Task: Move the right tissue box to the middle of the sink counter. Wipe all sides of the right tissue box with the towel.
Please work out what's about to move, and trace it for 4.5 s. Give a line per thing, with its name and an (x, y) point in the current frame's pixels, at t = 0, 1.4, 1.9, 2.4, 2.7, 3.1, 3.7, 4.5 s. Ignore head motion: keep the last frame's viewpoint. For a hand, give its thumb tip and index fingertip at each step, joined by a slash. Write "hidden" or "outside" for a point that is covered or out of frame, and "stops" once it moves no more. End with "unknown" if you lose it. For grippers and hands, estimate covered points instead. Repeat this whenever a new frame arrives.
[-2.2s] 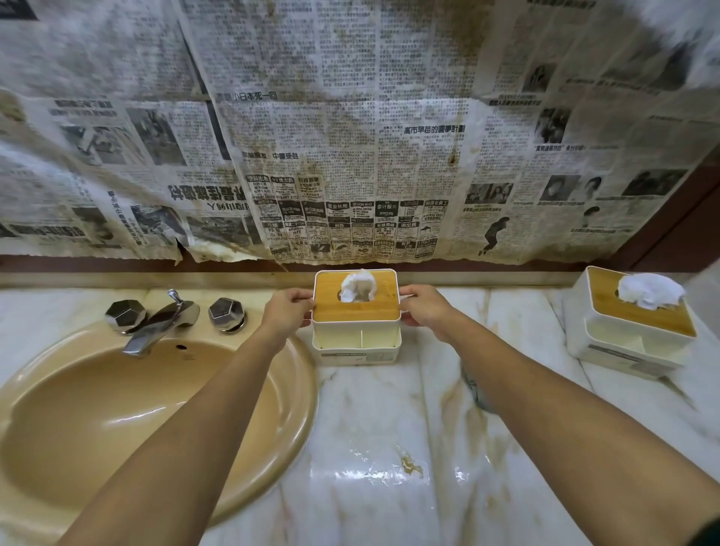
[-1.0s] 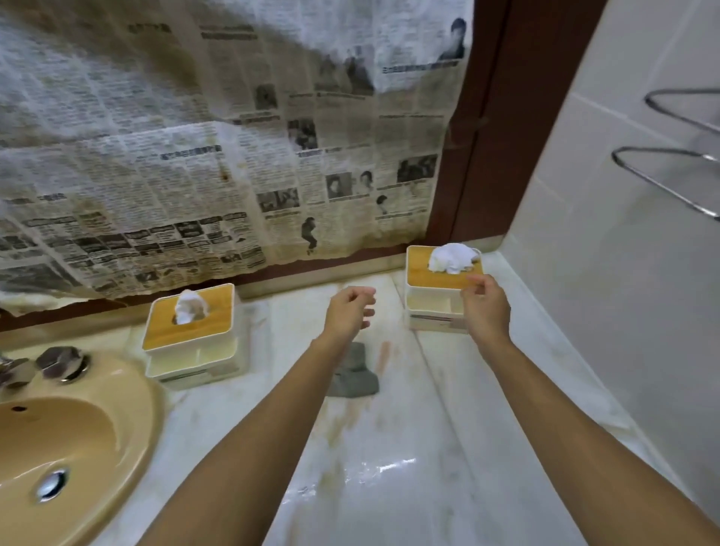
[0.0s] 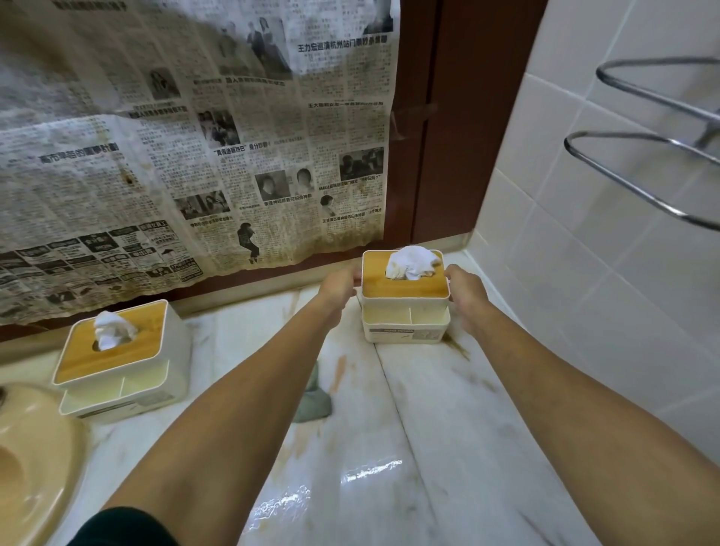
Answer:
white tissue box with wooden lid: (405, 294) (201, 525) (183, 514) (181, 514) (187, 505) (193, 497) (185, 496) (186, 427)
gray-green towel: (313, 397) (313, 397) (313, 397) (313, 397) (294, 379) (309, 397) (303, 412) (207, 435)
left hand: (359, 269)/(374, 275) (90, 528)/(140, 511) (92, 513)/(130, 497) (172, 462)/(169, 474) (217, 448)/(211, 454) (225, 445)/(209, 461) (215, 440)/(202, 453) (177, 394)/(200, 413)
right hand: (446, 271)/(437, 282) (261, 493)/(242, 495) (272, 484)/(248, 468) (300, 404)/(289, 403) (305, 423)/(289, 396) (289, 436)/(309, 417) (295, 441)/(299, 416) (171, 505)/(156, 488)

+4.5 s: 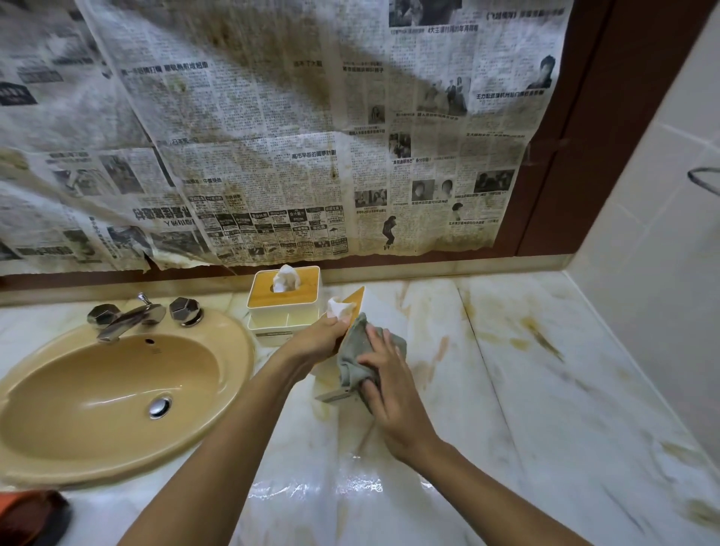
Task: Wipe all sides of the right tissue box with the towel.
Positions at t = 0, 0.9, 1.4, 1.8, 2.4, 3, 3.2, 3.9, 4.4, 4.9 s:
white tissue box with wooden lid: (358, 340) (363, 368) (360, 368) (352, 371) (346, 381) (347, 382) (346, 382) (347, 382) (344, 378) (353, 366)
gray-green towel: (362, 355) (389, 325) (400, 337) (434, 373) (417, 405) (419, 402) (419, 402) (421, 393) (418, 382) (377, 377)
left hand: (353, 318)/(362, 337) (358, 323)/(364, 352) (362, 329)/(359, 353) (362, 358)/(345, 370) (353, 384)/(346, 384) (370, 366)/(361, 348) (340, 349)/(337, 341) (356, 362)/(352, 365) (360, 354)/(345, 347) (357, 337)/(355, 324)
right hand: (362, 375)/(355, 362) (398, 333)/(390, 308) (412, 336)/(398, 325) (457, 346)/(443, 347) (430, 393)/(423, 401) (432, 388)/(424, 397) (432, 387)/(425, 396) (433, 375)/(426, 386) (429, 366)/(421, 373) (374, 386)/(368, 361)

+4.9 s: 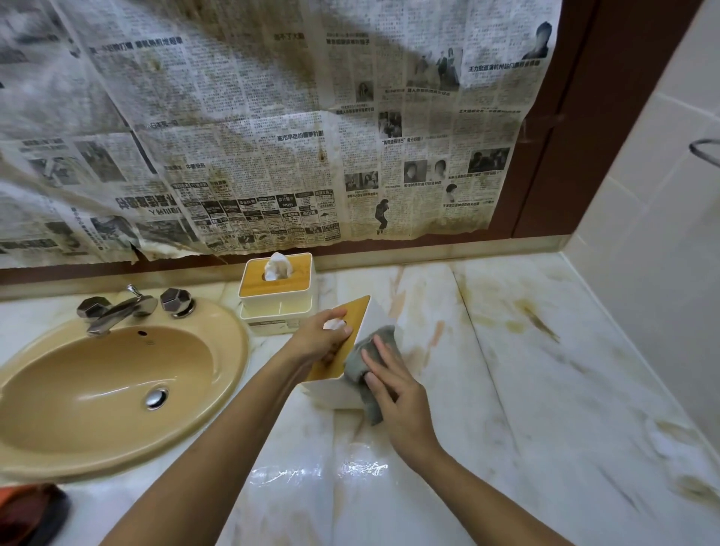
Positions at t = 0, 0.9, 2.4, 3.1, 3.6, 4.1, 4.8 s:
white tissue box with wooden lid: (347, 353) (353, 363) (349, 353) (348, 359) (343, 359) (356, 343) (361, 341)
gray-green towel: (369, 365) (375, 319) (428, 353) (401, 404) (419, 389) (407, 336) (380, 354)
left hand: (350, 324)/(348, 311) (360, 322)/(372, 319) (350, 344)/(370, 335) (339, 366)/(346, 361) (367, 351)/(354, 361) (353, 317)/(349, 338) (360, 325)/(357, 338)
right hand: (367, 374)/(360, 348) (382, 327)/(377, 296) (446, 338)/(438, 330) (408, 411)/(400, 394) (431, 384)/(421, 381) (416, 337)/(405, 321) (376, 377)/(361, 343)

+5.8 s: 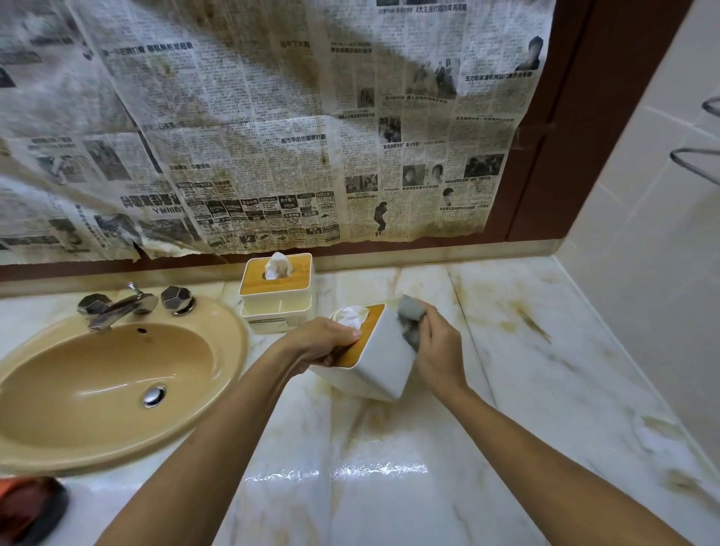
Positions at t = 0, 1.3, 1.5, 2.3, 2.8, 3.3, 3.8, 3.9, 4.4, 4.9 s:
white tissue box with wooden lid: (367, 350) (344, 354) (344, 353) (343, 353) (348, 343) (352, 335) (358, 337) (358, 332) stops
gray-green towel: (411, 319) (402, 394) (405, 383) (419, 352) (413, 342) (374, 350) (377, 322) (367, 348) (389, 309) (395, 295)
left hand: (361, 332)/(355, 348) (366, 338)/(340, 329) (347, 331)/(337, 326) (354, 330)/(340, 336) (342, 312)/(336, 334) (347, 304)/(345, 323) (356, 313)/(348, 327) (355, 312)/(348, 326) (359, 307)/(355, 322) (357, 305)/(351, 320)
right hand: (425, 316)/(408, 302) (409, 402)/(411, 400) (413, 387)/(419, 391) (430, 345)/(423, 351) (420, 342)/(415, 344) (376, 372)/(366, 362) (385, 335)/(378, 323) (367, 362)/(363, 352) (402, 318)/(397, 312) (410, 305)/(405, 299)

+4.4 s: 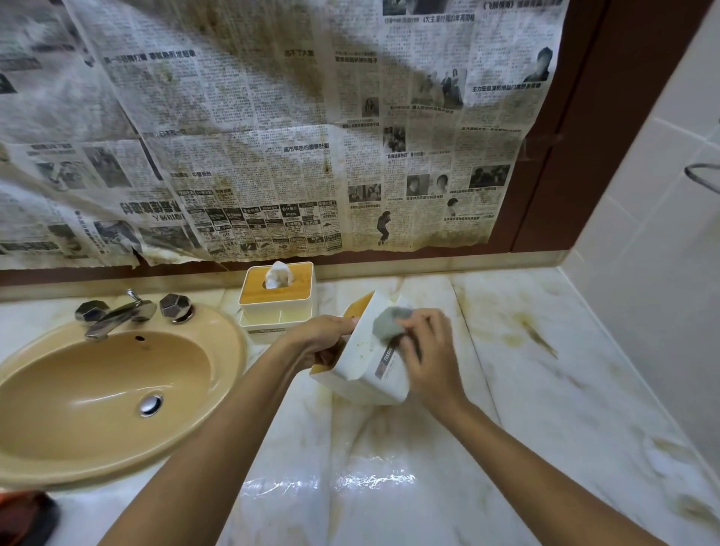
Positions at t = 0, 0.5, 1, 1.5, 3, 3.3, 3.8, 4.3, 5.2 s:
white tissue box with wooden lid: (362, 350) (365, 347) (365, 357) (345, 362) stops
gray-green towel: (391, 324) (398, 309) (405, 321) (427, 365) (383, 322) (377, 340) (366, 301) (370, 309) (352, 352)
left hand: (360, 320)/(356, 336) (358, 318)/(352, 334) (361, 323)/(363, 342) (356, 353)/(354, 337) (358, 327)/(355, 300) (345, 338)/(352, 323) (340, 310)/(332, 261) (335, 298)/(334, 263) (326, 353)/(322, 349)
right hand: (405, 334)/(400, 327) (413, 320)/(408, 314) (420, 333)/(413, 325) (439, 339)/(433, 344) (403, 313)/(399, 291) (397, 348)/(390, 324) (395, 306)/(411, 251) (408, 309)/(392, 258) (360, 355)/(362, 347)

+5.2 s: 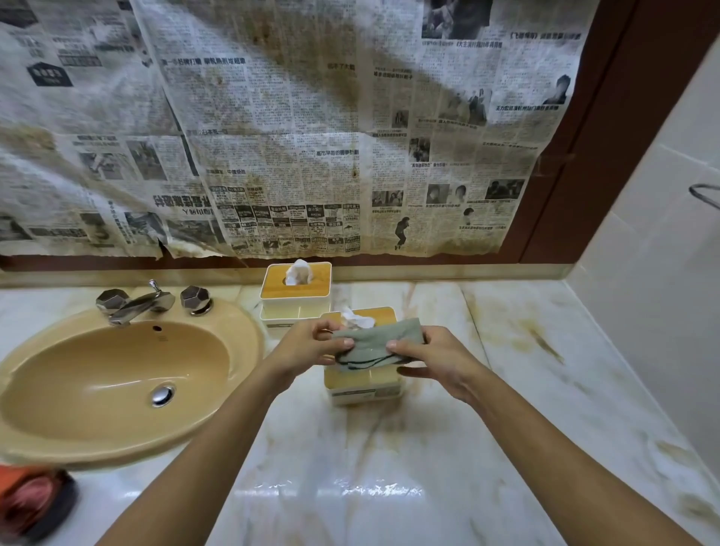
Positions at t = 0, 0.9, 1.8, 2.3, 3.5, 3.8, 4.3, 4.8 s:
gray-green towel: (378, 343) (343, 378) (332, 375) (354, 370) (332, 374) (337, 377) (388, 347) (377, 375)
left hand: (352, 343)/(348, 340) (326, 339)/(320, 314) (328, 341)/(321, 314) (328, 341)/(321, 314) (328, 343)/(322, 316) (327, 343)/(322, 317) (337, 335)/(322, 313) (355, 362)/(327, 314)
right hand: (388, 345)/(387, 339) (352, 383)/(345, 372) (342, 375)/(335, 371) (380, 367)/(375, 360) (344, 373)/(339, 371) (351, 381)/(345, 379) (406, 331)/(404, 325) (384, 383)/(386, 384)

